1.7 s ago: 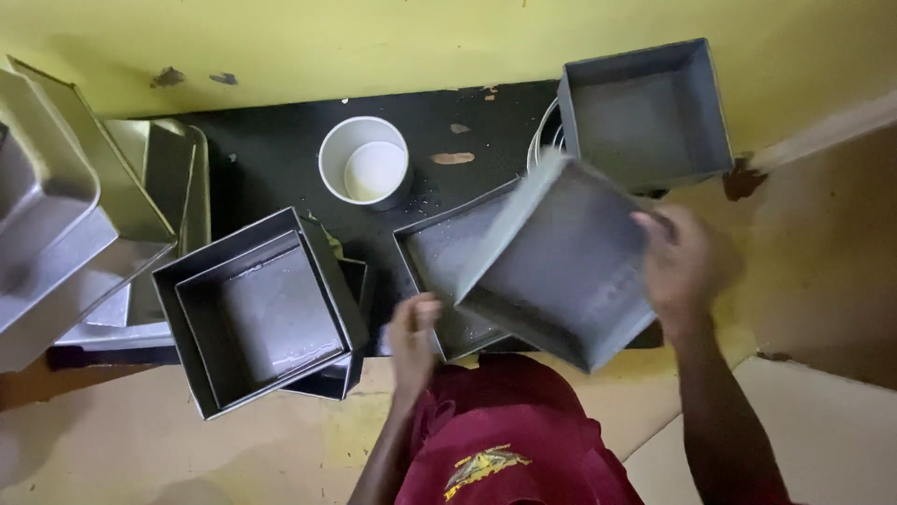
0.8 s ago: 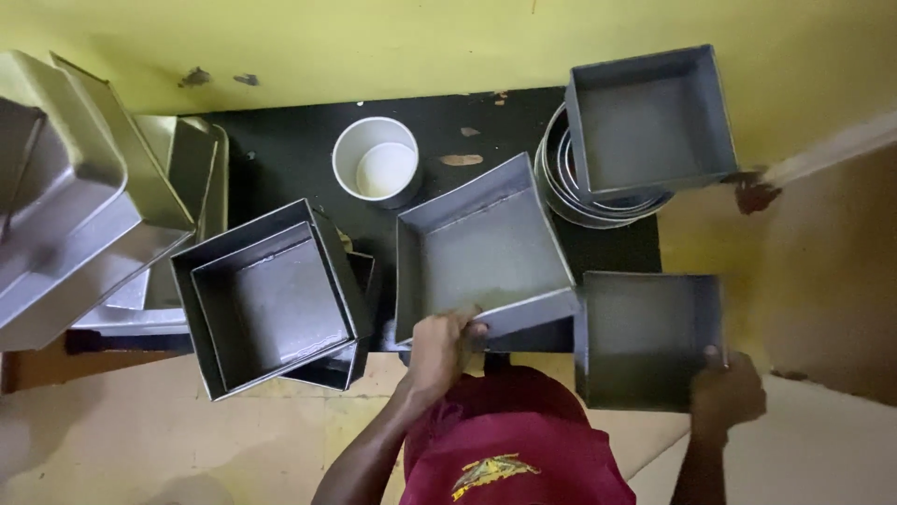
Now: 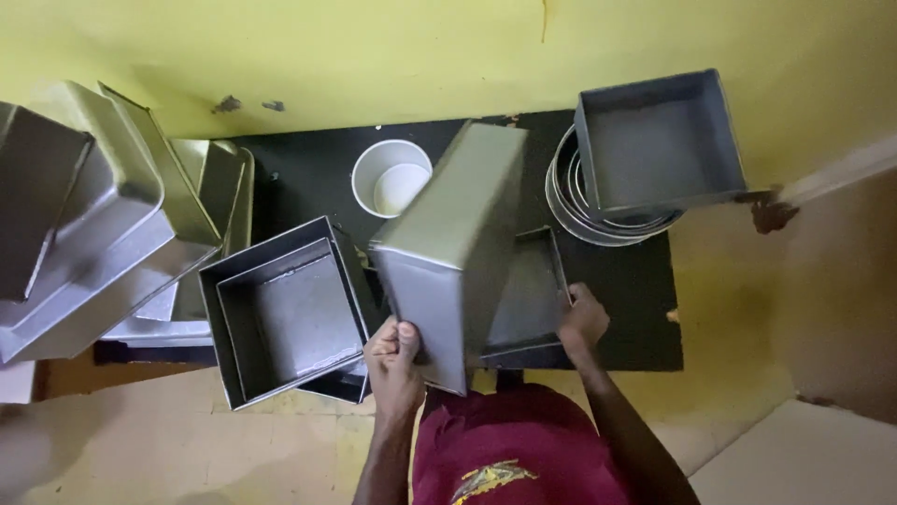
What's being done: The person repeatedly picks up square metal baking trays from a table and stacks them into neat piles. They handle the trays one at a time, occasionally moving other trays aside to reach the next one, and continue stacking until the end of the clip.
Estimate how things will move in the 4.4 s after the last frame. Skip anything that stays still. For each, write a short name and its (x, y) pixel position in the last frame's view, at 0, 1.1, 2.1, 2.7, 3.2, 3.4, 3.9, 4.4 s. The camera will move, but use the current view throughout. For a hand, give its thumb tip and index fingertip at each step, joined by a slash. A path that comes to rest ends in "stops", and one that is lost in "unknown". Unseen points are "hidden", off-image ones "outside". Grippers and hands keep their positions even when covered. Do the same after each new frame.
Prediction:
small dark square baking tray: (521, 295) (477, 299) stops
large dull grey square baking tray: (448, 252) (448, 274) (197, 248) outside outside outside outside outside
left hand: (405, 322)/(417, 340) (369, 316)/(392, 294) outside outside outside outside outside outside
right hand: (564, 290)/(565, 295) (545, 292)/(547, 265) (347, 269)/(372, 203) outside outside outside outside outside

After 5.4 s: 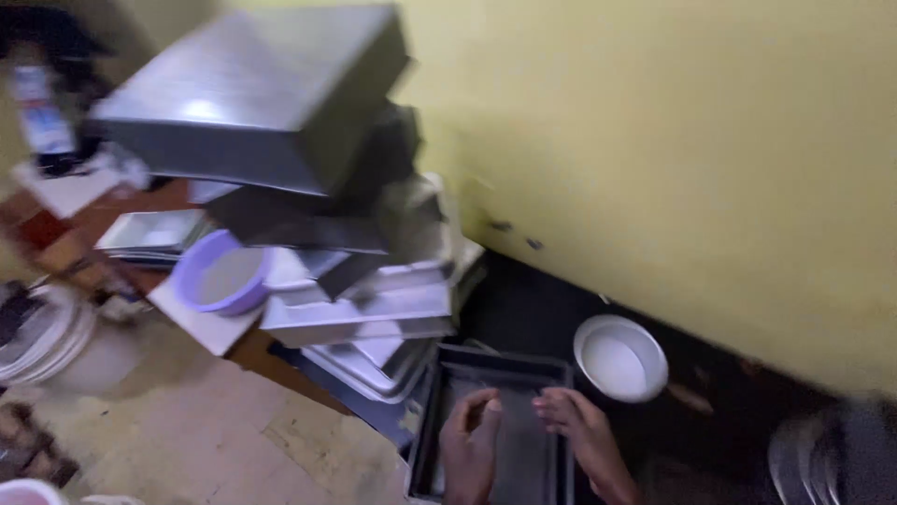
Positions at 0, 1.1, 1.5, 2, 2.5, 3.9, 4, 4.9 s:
left hand: (494, 405)/(495, 395) (674, 497)/outside outside outside (467, 489)/(421, 476) (410, 465)/(370, 466) (412, 479)/(379, 474) (374, 502)/(370, 489)
right hand: (559, 395)/(543, 393) outside outside outside outside (541, 450)/(555, 409) (520, 412)/(528, 373) (519, 354)/(523, 365)

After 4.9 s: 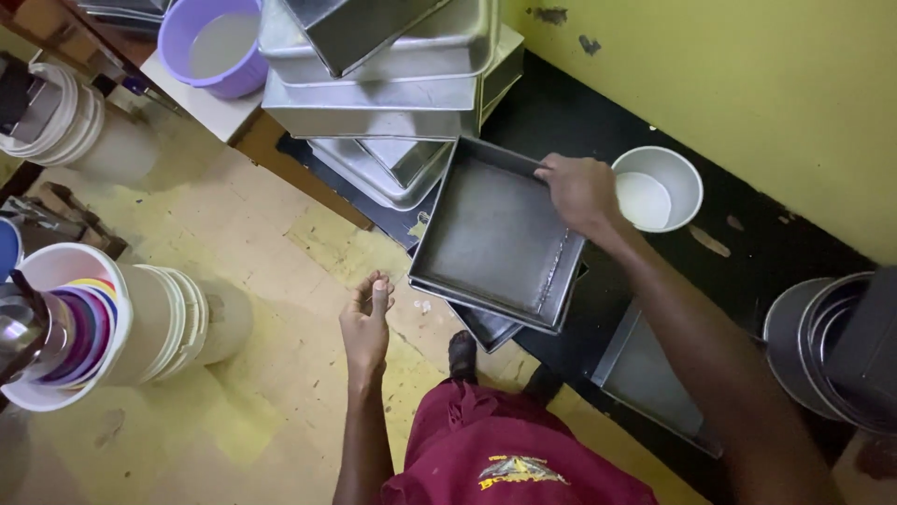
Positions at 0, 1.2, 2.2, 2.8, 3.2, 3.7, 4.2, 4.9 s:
medium dark square baking tray: (498, 231) (733, 323) (718, 368) (643, 381) hidden hidden hidden hidden
left hand: (380, 285)/(377, 275) (385, 288)/(390, 282) (384, 327)/(387, 323) (331, 360)/(346, 349) (231, 368)/(259, 352) (137, 320)/(181, 311) (32, 207)/(84, 209) outside
right hand: (544, 163)/(545, 177) (808, 371)/(791, 395) (752, 412)/(781, 420) (493, 376)/(494, 326) (303, 378)/(315, 332) (182, 279)/(205, 268) (54, 144)/(85, 155) outside

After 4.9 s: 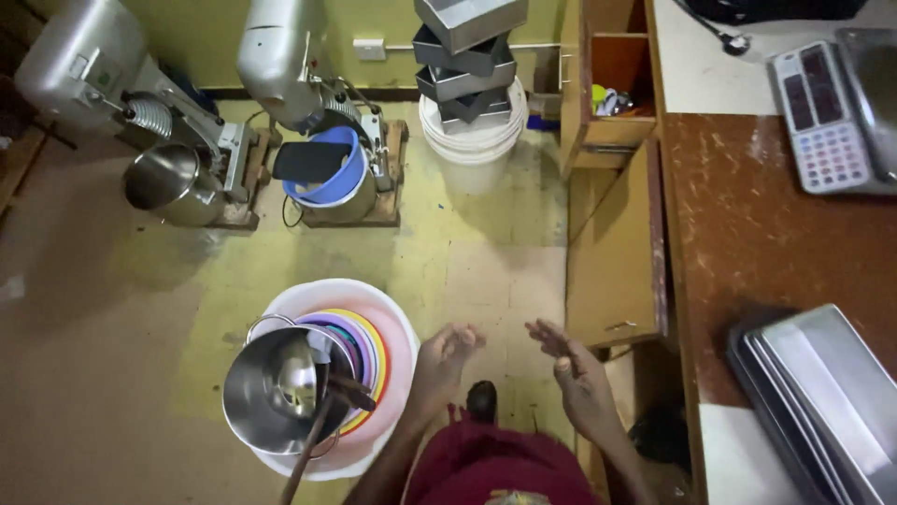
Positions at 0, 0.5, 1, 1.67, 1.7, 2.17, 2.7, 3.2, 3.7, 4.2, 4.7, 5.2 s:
shiny silver square baking tray: (471, 20) (471, 20) (471, 20) (477, 34) (479, 36) (476, 71) (489, 73) (567, 155) (592, 287) (581, 336) (547, 340) (532, 431)
wooden drawer with metal handle: (605, 81) (605, 81) (605, 81) (605, 81) (605, 81) (605, 81) (605, 81) (605, 81) (617, 39) (627, 45) (676, 16) hidden
left hand: (472, 333)/(481, 330) (452, 160)/(469, 179) (449, 57)/(459, 70) outside outside outside outside (551, 33)/(574, 34) (600, 117)/(601, 128) (635, 138)/(636, 133) (682, 145)/(685, 169) (535, 331)/(550, 360)
right hand: (560, 358)/(540, 321) (528, 166)/(511, 166) (514, 36)/(504, 53) (473, 7)/(489, 13) (473, 4)/(491, 13) (461, 7)/(484, 8) (496, 34)/(523, 32) (552, 108)/(572, 125) (528, 227)/(540, 236) (520, 248)/(533, 271) (509, 257)/(517, 286) (495, 386)/(491, 430)

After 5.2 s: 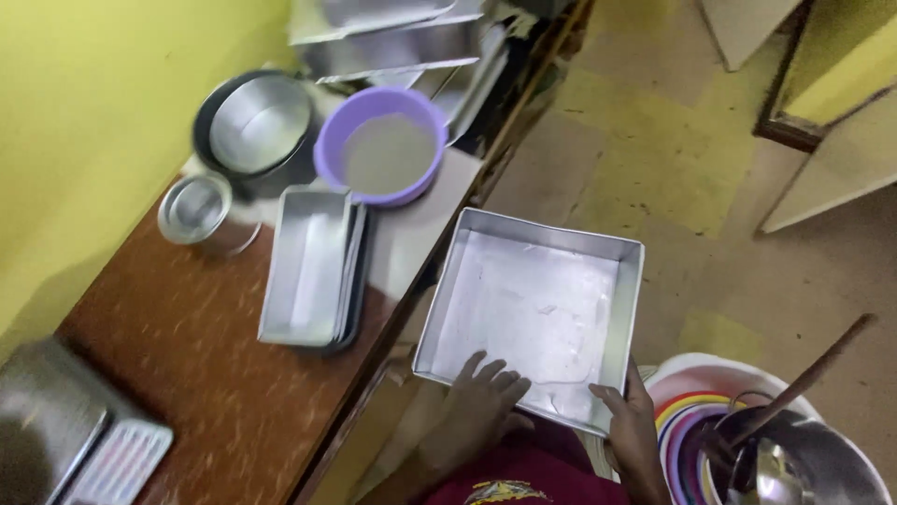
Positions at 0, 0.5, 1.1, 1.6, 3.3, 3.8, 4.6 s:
shiny silver square baking tray: (530, 320) (578, 193) (568, 78) (529, 24) outside outside outside
left hand: (527, 425)/(525, 388) (576, 278)/(567, 276) (592, 120)/(572, 129) (550, 51)/(550, 72) outside outside outside
right hand: (593, 389)/(606, 350) (651, 236)/(674, 204) (709, 66)/(661, 76) (568, 89)/(547, 107) outside outside outside

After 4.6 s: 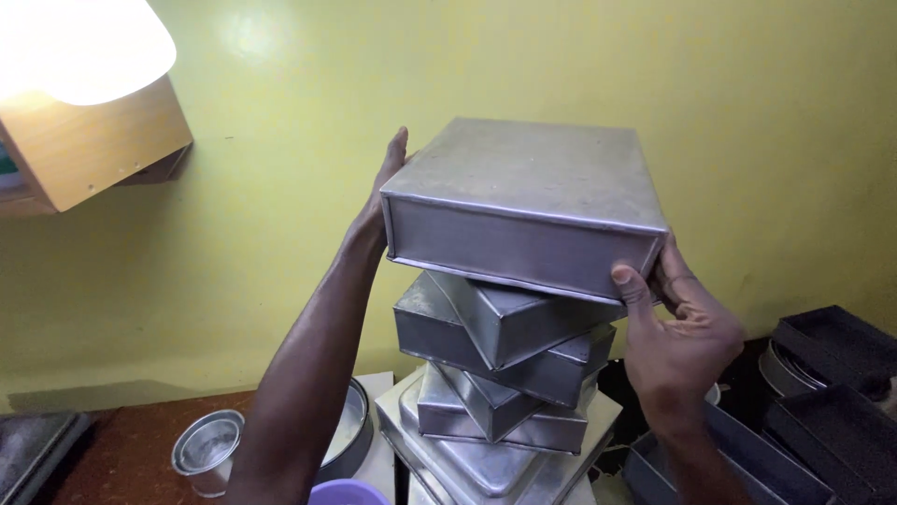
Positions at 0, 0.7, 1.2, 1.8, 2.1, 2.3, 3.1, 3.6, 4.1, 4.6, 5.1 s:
large dark square baking tray: (729, 463) (729, 463) (729, 463) (729, 463) (729, 463) (729, 463) (725, 476) (821, 448) outside outside outside
shiny silver square baking tray: (521, 208) (521, 227) (521, 227) (521, 227) hidden hidden hidden hidden hidden hidden hidden
left hand: (403, 129)/(454, 159) (299, 233)/(347, 221) outside outside outside outside outside outside outside (871, 447)/(842, 448) outside
right hand: (616, 267)/(670, 230) (668, 387)/(718, 349) outside outside outside outside outside outside outside outside outside

